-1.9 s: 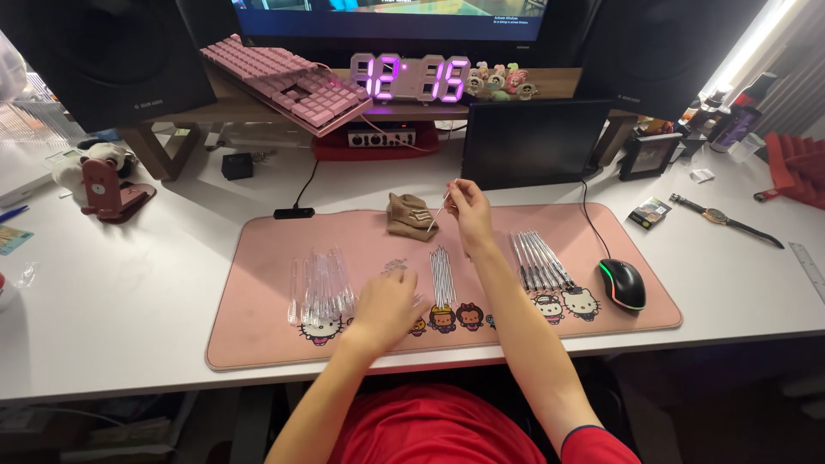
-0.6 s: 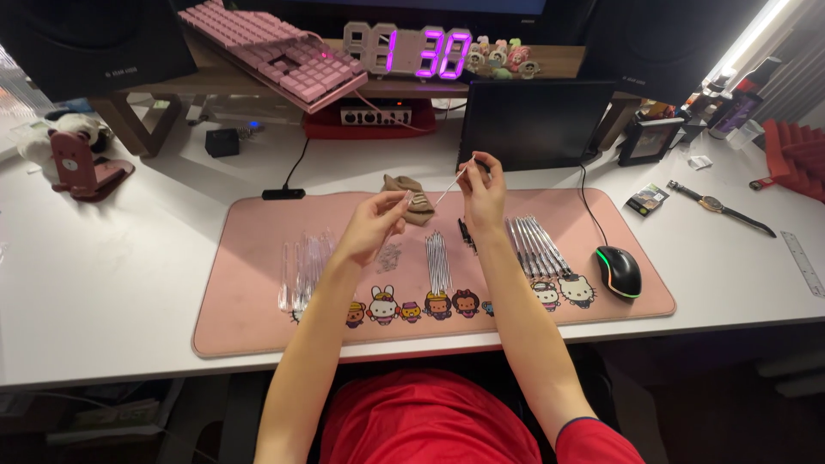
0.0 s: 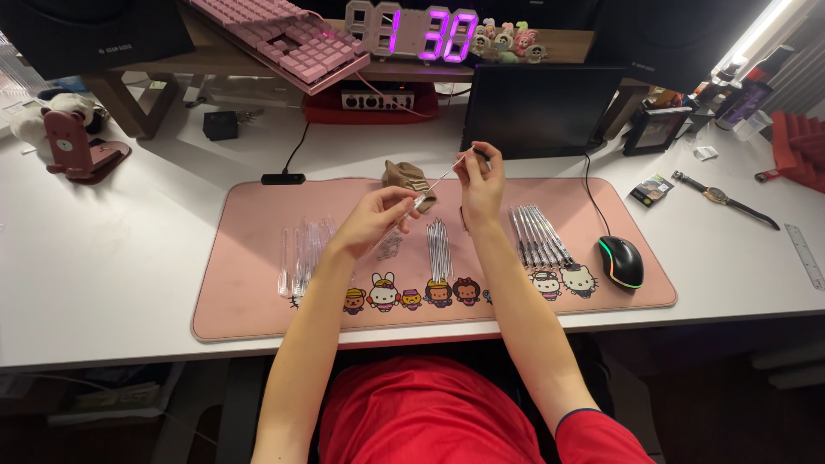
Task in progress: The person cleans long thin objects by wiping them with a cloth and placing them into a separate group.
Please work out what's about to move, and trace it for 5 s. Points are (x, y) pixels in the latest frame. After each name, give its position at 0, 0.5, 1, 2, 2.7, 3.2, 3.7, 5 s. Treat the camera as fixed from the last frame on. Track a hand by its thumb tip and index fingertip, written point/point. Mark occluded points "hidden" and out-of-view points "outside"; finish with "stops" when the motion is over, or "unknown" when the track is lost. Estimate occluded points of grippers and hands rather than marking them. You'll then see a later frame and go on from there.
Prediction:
clear pen barrel: (401, 222) (396, 220) (393, 218) (389, 216) (389, 214) (390, 214) hidden (429, 300)
thin white pen refill: (445, 175) (434, 180) (412, 192) (393, 209) (391, 211) (391, 211) hidden hidden
left hand: (412, 202)/(418, 195) (410, 197)/(416, 190) (406, 191)/(411, 184) (402, 187)/(407, 182) (401, 185)/(404, 180) (400, 185)/(404, 180) (420, 228)/(426, 215) (443, 306)/(447, 288)
right hand: (470, 152)/(476, 144) (458, 156)/(463, 147) (428, 168)/(434, 159) (417, 177)/(416, 173) (413, 180)/(412, 176) (414, 180)/(411, 176) (467, 194)/(474, 193) (472, 196)/(479, 198)

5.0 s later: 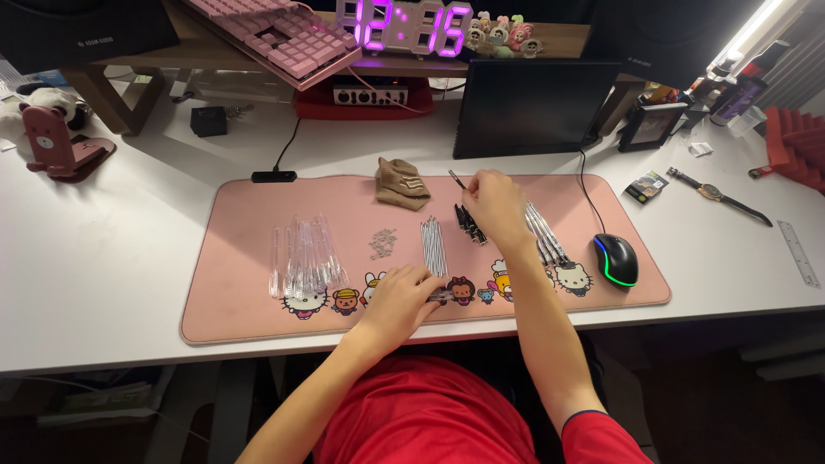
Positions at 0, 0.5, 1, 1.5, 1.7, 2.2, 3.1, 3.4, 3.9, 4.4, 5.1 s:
black pen tip section: (458, 180) (393, 152) (351, 157) (396, 144) (396, 166) (394, 165) (402, 159) (401, 167) (395, 164) (399, 165) hidden
left hand: (437, 305)/(441, 287) (410, 170)/(412, 166) (361, 165)/(365, 164) (395, 158)/(393, 154) (403, 171)/(399, 169) (396, 168)/(396, 166) (394, 170)/(393, 163) (406, 175)/(405, 168) (395, 165)/(391, 159) (404, 172)/(401, 165) (405, 176)/(402, 169)
right hand: (467, 193)/(474, 195) (404, 172)/(404, 164) (389, 178)/(396, 164) (425, 151)/(422, 146) (420, 156)/(417, 150) (408, 168)/(408, 167) (427, 154)/(422, 150) (414, 161)/(409, 160) (406, 170)/(403, 163) stops

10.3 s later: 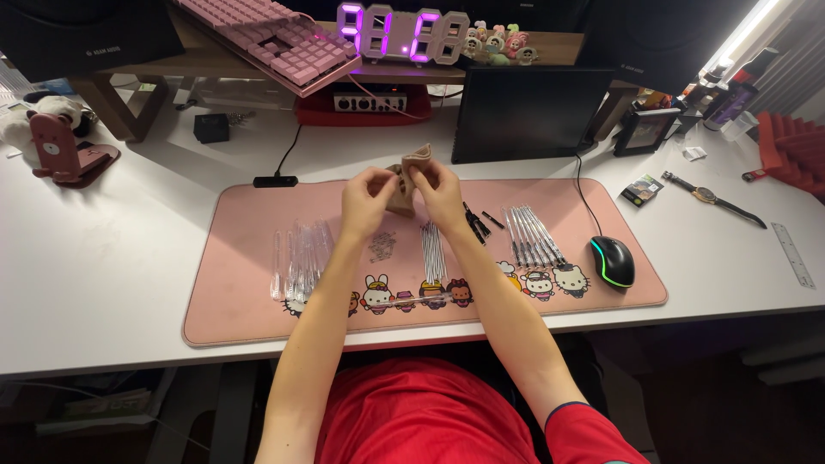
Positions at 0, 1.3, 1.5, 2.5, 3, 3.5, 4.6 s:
left hand: (400, 177)/(398, 173) (398, 175)/(396, 182) (395, 172)/(402, 189) (400, 177)/(398, 181) (395, 173)/(397, 184) (404, 182)/(397, 186) (396, 174)/(401, 196)

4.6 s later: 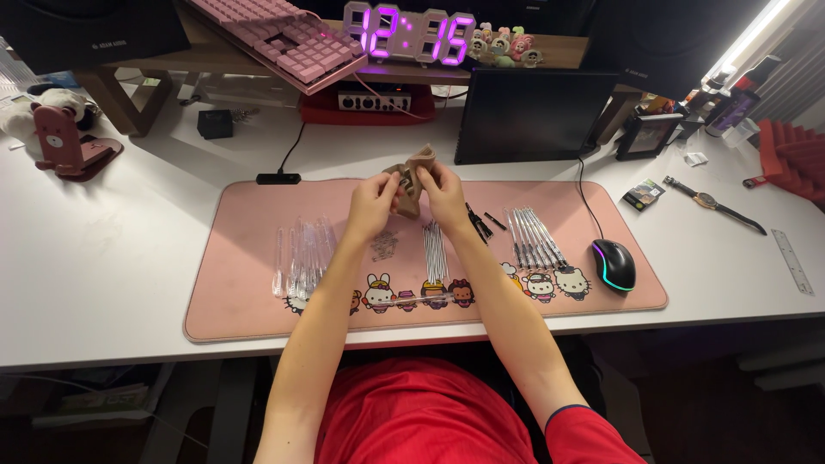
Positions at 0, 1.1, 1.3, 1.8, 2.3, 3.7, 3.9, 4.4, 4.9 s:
left hand: (399, 174)/(403, 195) (394, 174)/(399, 190) (397, 175)/(399, 183) (400, 176)/(397, 173) (398, 177)/(396, 170) (400, 178)/(400, 176) (406, 182)/(400, 172) (397, 170)/(391, 165) (372, 159)/(368, 159)
right hand: (420, 167)/(414, 166) (414, 169)/(409, 169) (414, 168)/(409, 168) (409, 170)/(406, 173) (406, 175)/(405, 178) (409, 171)/(406, 170) (411, 171)/(408, 169) (406, 173)/(404, 171) (424, 153)/(424, 149)

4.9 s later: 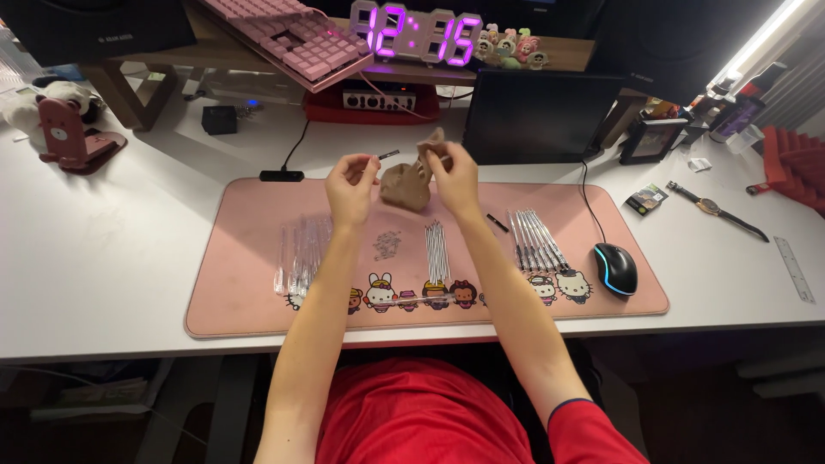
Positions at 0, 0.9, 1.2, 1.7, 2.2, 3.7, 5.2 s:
clear pen barrel: (418, 299) (418, 299) (418, 299) (418, 299) (420, 298) (396, 223) (402, 229)
black pen tip section: (387, 155) (420, 175) (431, 173) (444, 157) (435, 163) (439, 168) (434, 178)
left hand: (377, 158)/(373, 158) (421, 182)/(415, 174) (429, 187)/(416, 168) (438, 292)/(429, 272) (434, 290)/(431, 288) (413, 189)/(414, 186) (420, 206)/(420, 201)
right hand: (429, 153)/(429, 149) (427, 171)/(422, 164) (429, 166)/(423, 166) (448, 161)/(436, 168) (444, 165)/(435, 165) (452, 162)/(453, 154) (444, 164)/(445, 158)

